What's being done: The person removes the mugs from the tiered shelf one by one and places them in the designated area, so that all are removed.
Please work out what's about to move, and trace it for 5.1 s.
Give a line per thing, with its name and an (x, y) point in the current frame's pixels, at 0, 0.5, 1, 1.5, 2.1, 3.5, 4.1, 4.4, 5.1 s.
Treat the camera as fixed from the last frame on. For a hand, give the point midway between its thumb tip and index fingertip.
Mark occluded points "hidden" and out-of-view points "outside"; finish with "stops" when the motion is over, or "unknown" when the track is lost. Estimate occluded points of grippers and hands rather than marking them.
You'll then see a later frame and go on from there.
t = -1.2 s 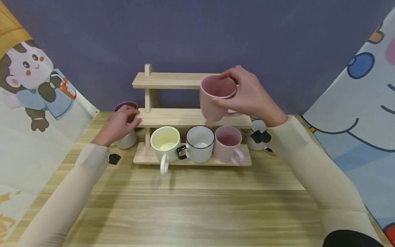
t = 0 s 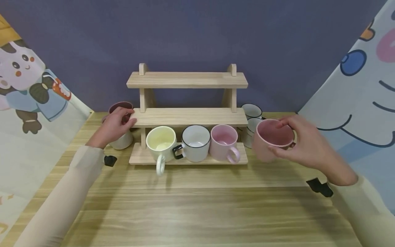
large dusty pink mug: (272, 139) (268, 151) (265, 153) stops
left hand: (134, 115) (134, 115) (134, 115) (134, 116) (134, 115) (131, 113) (152, 127) (162, 138) (164, 140)
right hand: (277, 139) (272, 151) (268, 153) (268, 151) (270, 150) (246, 123) stops

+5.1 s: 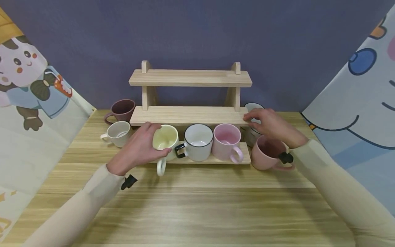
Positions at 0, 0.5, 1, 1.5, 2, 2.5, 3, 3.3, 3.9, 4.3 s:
cream mug with ring handle: (164, 142) (155, 142) (138, 144) (118, 148) (113, 153) (116, 154) stops
left hand: (166, 139) (156, 139) (136, 142) (117, 148) (112, 153) (115, 154) (122, 149) (139, 140) (177, 136) (198, 138)

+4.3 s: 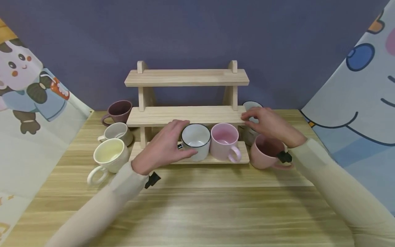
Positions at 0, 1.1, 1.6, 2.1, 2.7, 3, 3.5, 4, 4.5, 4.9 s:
white mug with black rim and handle: (196, 142) (197, 142) (186, 146) (160, 152) (121, 176) (110, 183) (105, 185) (104, 182) (103, 179) (104, 176)
left hand: (195, 138) (199, 138) (190, 142) (160, 147) (121, 172) (111, 181) (104, 183) (101, 180) (100, 176) (99, 173)

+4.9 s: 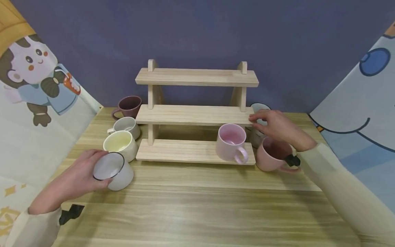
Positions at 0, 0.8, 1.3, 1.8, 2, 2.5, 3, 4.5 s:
light pink mug with ring handle: (231, 141) (231, 141) (231, 141) (231, 141) (231, 141) (232, 141) (232, 142) (249, 180)
left hand: (108, 168) (137, 150) (182, 140) (222, 136) (228, 135) (232, 135) (234, 136) (250, 179)

